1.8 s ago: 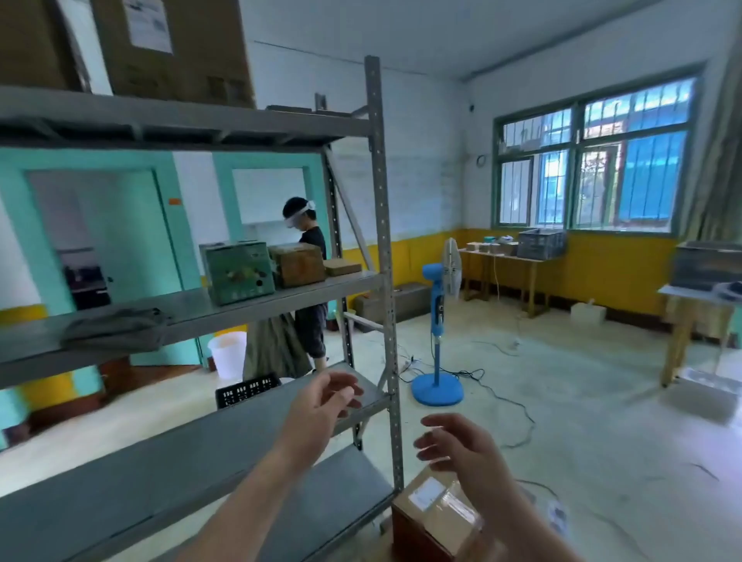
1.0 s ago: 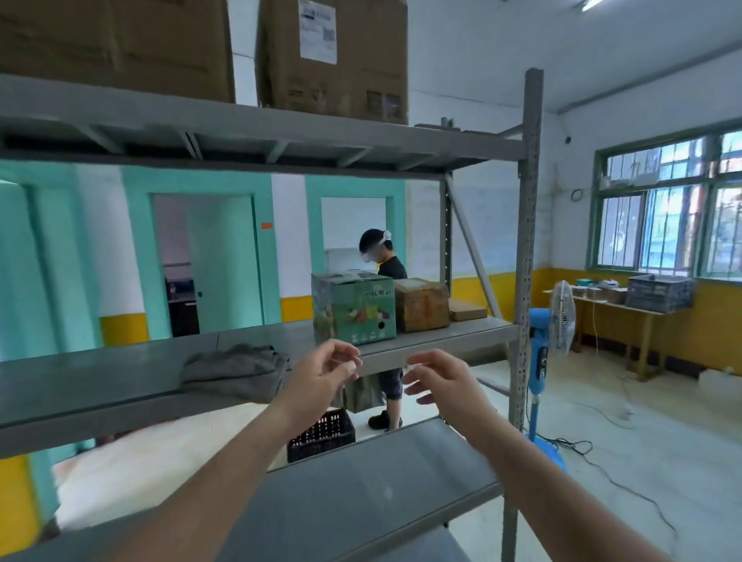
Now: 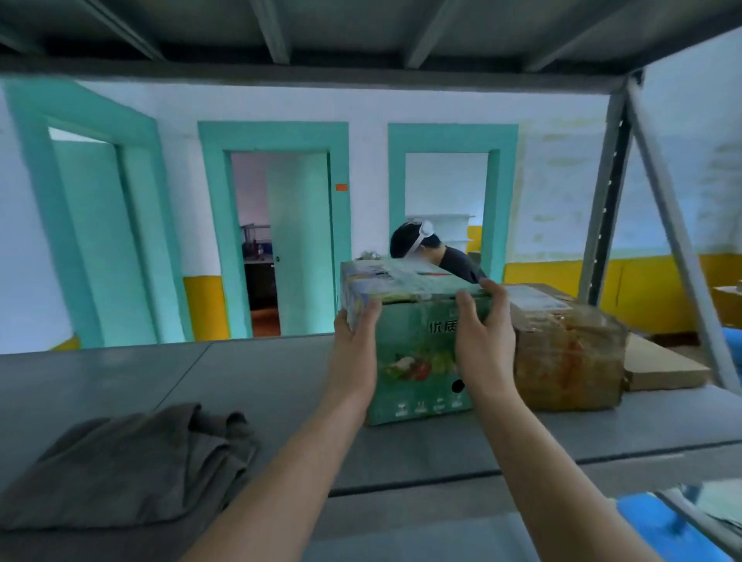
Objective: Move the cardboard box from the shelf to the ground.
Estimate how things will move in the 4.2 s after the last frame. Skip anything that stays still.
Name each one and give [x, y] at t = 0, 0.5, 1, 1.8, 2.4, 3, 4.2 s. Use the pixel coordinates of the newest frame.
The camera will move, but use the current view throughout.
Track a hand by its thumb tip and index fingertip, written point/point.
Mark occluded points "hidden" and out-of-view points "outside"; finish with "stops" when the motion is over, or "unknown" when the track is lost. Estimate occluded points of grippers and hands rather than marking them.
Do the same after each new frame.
green fruit-print box: [415, 342] [355, 353] hidden hidden hidden hidden hidden
left hand: [379, 291]/[357, 298] [262, 352]/[282, 308] unknown
right hand: [467, 288]/[479, 275] [443, 344]/[463, 319] unknown

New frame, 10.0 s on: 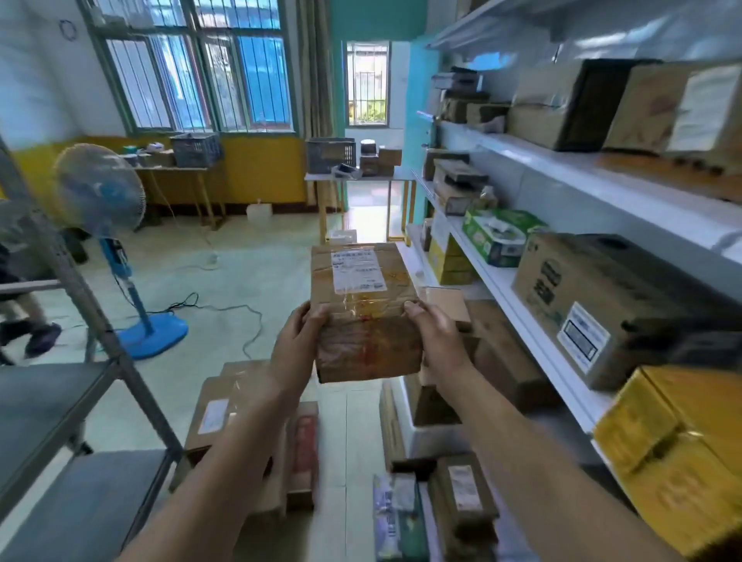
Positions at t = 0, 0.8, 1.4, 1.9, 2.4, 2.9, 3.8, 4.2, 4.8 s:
small brown box with orange tape: [364, 311] [382, 377] [380, 444] [394, 495] [400, 499] [399, 518] stops
left hand: [326, 310]/[330, 303] [360, 367]/[362, 368] [364, 443]/[362, 437] [382, 508]/[381, 491] [388, 495]/[385, 482] [378, 367]/[378, 360] [161, 330]/[165, 312] outside outside
right hand: [403, 301]/[396, 308] [407, 372]/[402, 375] [402, 444]/[396, 438] [414, 503]/[411, 502] [418, 492]/[418, 489] [397, 363]/[395, 361] [226, 300]/[212, 301] outside outside

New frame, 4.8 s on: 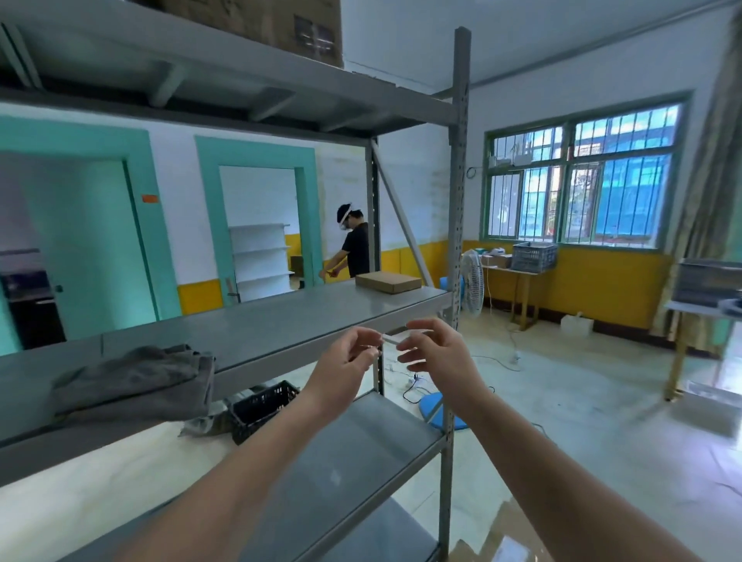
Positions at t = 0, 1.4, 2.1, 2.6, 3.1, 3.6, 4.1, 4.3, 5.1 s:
flat plain cardboard box: [388, 282] [389, 277] [392, 287] [532, 415] outside outside outside outside outside
left hand: [372, 351]/[381, 342] [384, 275]/[374, 281] [366, 307]/[359, 301] [486, 449]/[486, 425] outside outside outside outside outside
right hand: [414, 337]/[407, 330] [402, 277]/[402, 286] [418, 310]/[430, 302] [584, 489]/[589, 478] outside outside outside outside outside

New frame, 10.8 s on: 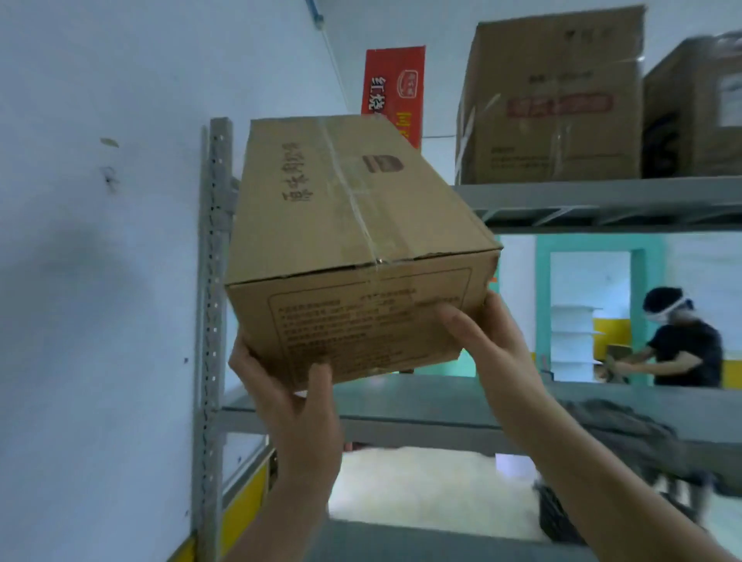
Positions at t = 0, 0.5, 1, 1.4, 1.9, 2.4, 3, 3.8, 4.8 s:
long brown carton with printed characters: [354, 249] outside outside hidden hidden hidden hidden hidden hidden
left hand: [318, 372]/[267, 325] outside/[579, 458] outside unknown
right hand: [434, 309]/[444, 289] outside unknown

